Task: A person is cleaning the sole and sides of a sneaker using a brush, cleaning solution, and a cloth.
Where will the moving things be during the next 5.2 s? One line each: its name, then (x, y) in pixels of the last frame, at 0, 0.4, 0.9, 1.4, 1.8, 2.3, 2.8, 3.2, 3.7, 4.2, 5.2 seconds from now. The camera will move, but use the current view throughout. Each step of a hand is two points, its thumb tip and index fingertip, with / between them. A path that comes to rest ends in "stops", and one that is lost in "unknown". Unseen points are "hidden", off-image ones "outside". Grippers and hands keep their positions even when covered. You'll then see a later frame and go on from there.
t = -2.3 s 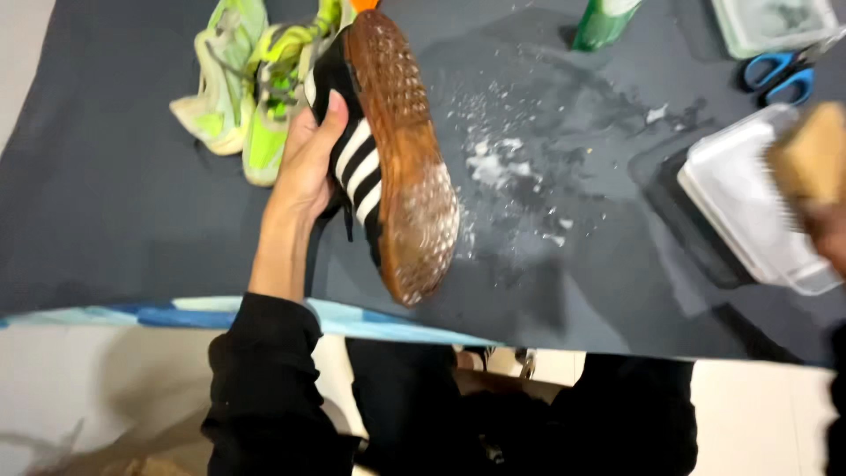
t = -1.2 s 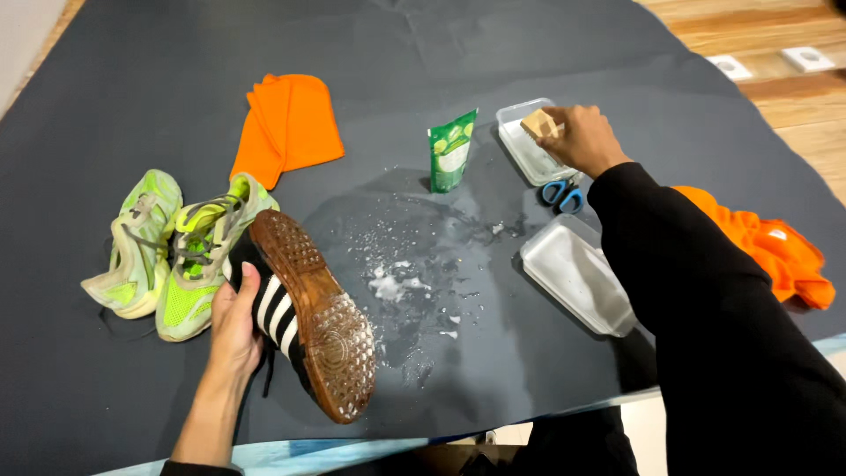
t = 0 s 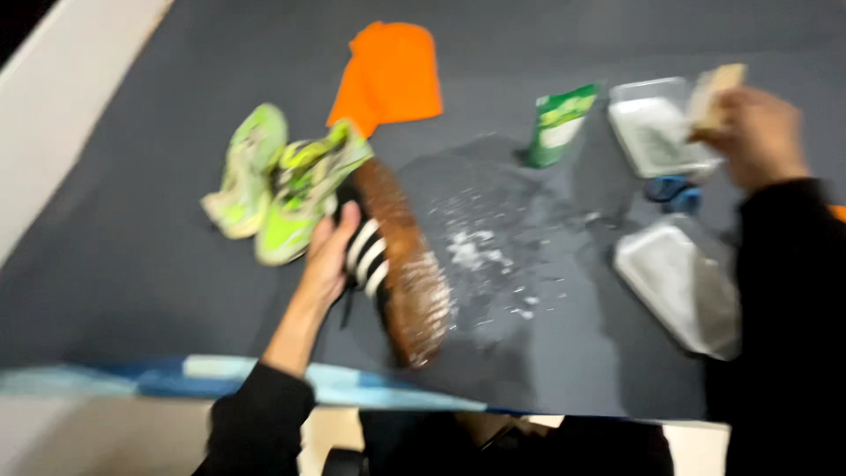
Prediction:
black sneaker with white stripes and brown sole: (394, 258) (394, 255) (408, 258) (405, 268) (405, 270) (408, 273) (407, 272) (407, 274) (407, 272) (408, 278) (400, 276)
wooden scrub brush: (715, 100) (586, 145) (430, 207) (442, 194) (441, 209) (442, 198) (436, 181) (440, 189) (438, 190) (438, 194) (428, 218)
left hand: (352, 206)/(364, 199) (354, 204)/(372, 197) (372, 200)/(385, 207) (377, 214)/(389, 209) (377, 216)/(391, 214) (383, 218)/(396, 216) (384, 218)/(396, 222) (385, 219)/(393, 224) (385, 217)/(399, 214) (385, 221)/(396, 225) (385, 209)/(385, 224)
right hand: (715, 101)/(718, 95) (602, 141)/(590, 127) (432, 225)/(427, 192) (445, 214)/(436, 193) (445, 231)/(441, 210) (447, 214)/(437, 196) (443, 199)/(433, 180) (446, 204)/(436, 186) (449, 206)/(433, 188) (449, 216)/(437, 197) (435, 239)/(423, 217)

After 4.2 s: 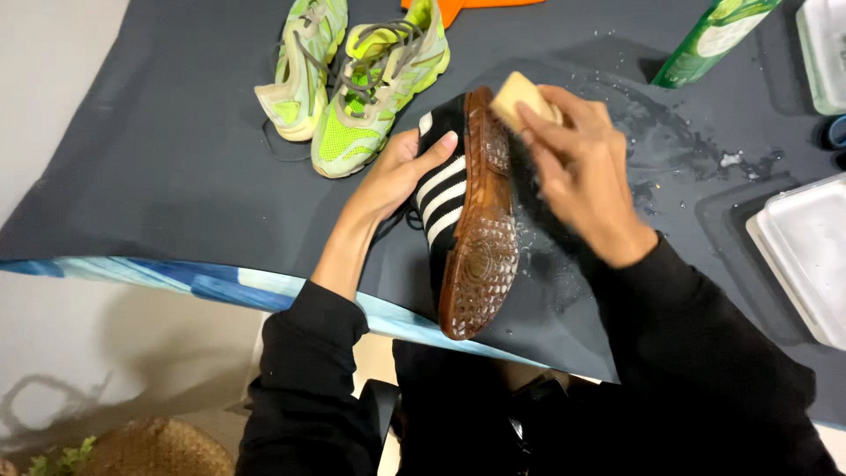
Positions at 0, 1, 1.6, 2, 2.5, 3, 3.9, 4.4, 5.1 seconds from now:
black sneaker with white stripes and brown sole: (472, 212) (464, 209) (462, 206) (461, 204) (449, 191) (441, 180) (441, 183) stops
wooden scrub brush: (525, 108) (508, 140) (522, 146) (522, 146) (525, 147) (517, 175) (497, 177) (496, 175) (500, 140)
left hand: (454, 139)/(465, 144) (457, 123)/(454, 143) (451, 119)/(450, 138) (448, 118)/(447, 136) (426, 105)/(434, 119) (410, 96)/(416, 113) (412, 113)/(427, 108) (413, 116)/(425, 105) (416, 116)/(430, 110)
right hand: (535, 140)/(523, 112) (512, 167)/(503, 138) (528, 177)/(518, 155) (530, 172)/(516, 152) (538, 178)/(520, 162) (516, 198)/(505, 193) (499, 203)/(484, 176) (501, 206)/(484, 175) (507, 169)/(496, 138)

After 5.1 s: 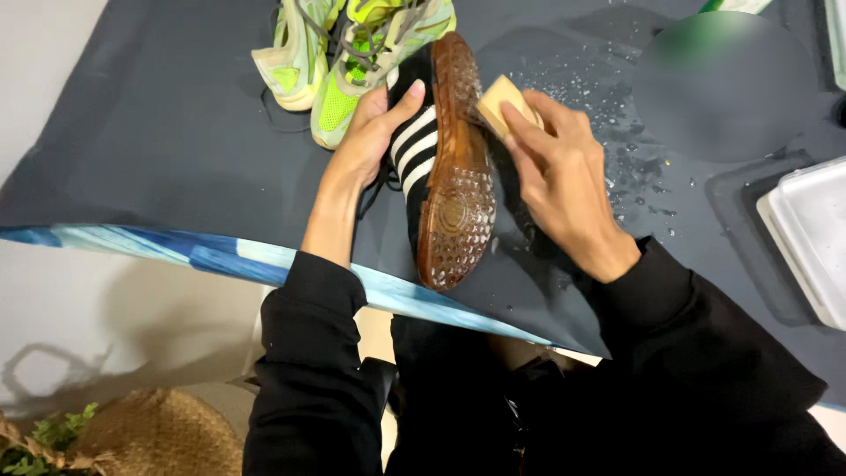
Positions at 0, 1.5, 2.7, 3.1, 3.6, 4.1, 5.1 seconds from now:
wooden scrub brush: (509, 111) (509, 122) (478, 207) (497, 175) (801, 120) outside outside
left hand: (422, 85)/(438, 80) (423, 88)/(438, 82) (420, 85)/(437, 77) (423, 84)/(437, 69) (432, 79)/(434, 50) (424, 80)/(435, 79) (430, 76)/(442, 75)
right hand: (516, 141)/(505, 108) (517, 149)/(504, 125) (490, 237)/(466, 214) (511, 204)/(484, 176) (792, 156)/(833, 96) outside outside

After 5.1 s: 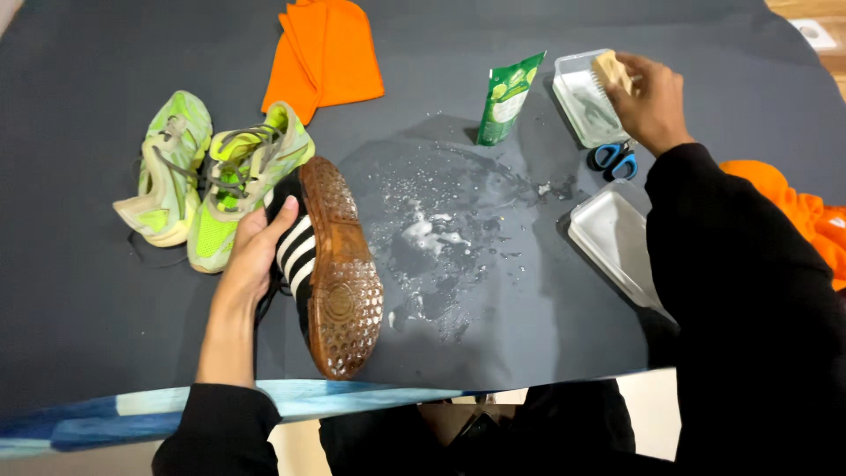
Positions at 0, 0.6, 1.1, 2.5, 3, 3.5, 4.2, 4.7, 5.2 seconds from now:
wooden scrub brush: (612, 74) (564, 136) (373, 241) (363, 332) (365, 345) (358, 341) (358, 338) (367, 285) (370, 238)
left hand: (294, 199)/(307, 194) (290, 202)/(293, 176) (296, 201)/(312, 190) (296, 199)/(311, 194) (294, 198)/(310, 188) (293, 198)/(308, 189) (292, 196)/(307, 185) (295, 179)/(307, 194) (292, 180)/(305, 194)
right hand: (609, 84)/(618, 53) (576, 133)/(554, 107) (386, 270)/(369, 247) (351, 331)/(380, 366) (369, 365)/(349, 345) (366, 361)/(348, 339) (379, 355)/(347, 338) (378, 310)/(369, 294) (381, 267)/(372, 247)

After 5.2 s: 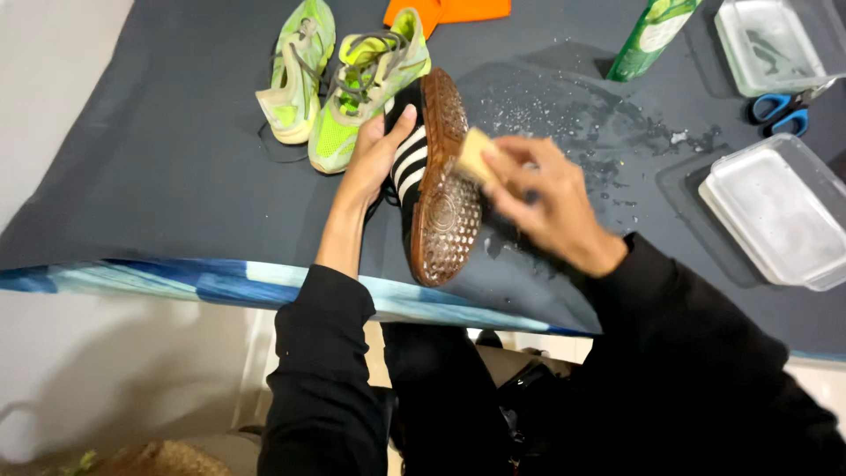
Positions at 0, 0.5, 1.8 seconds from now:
wooden scrub brush: (481, 159) (503, 141) (482, 111)
right hand: (487, 190)/(482, 167) (506, 166)/(503, 142) (484, 136)/(478, 106)

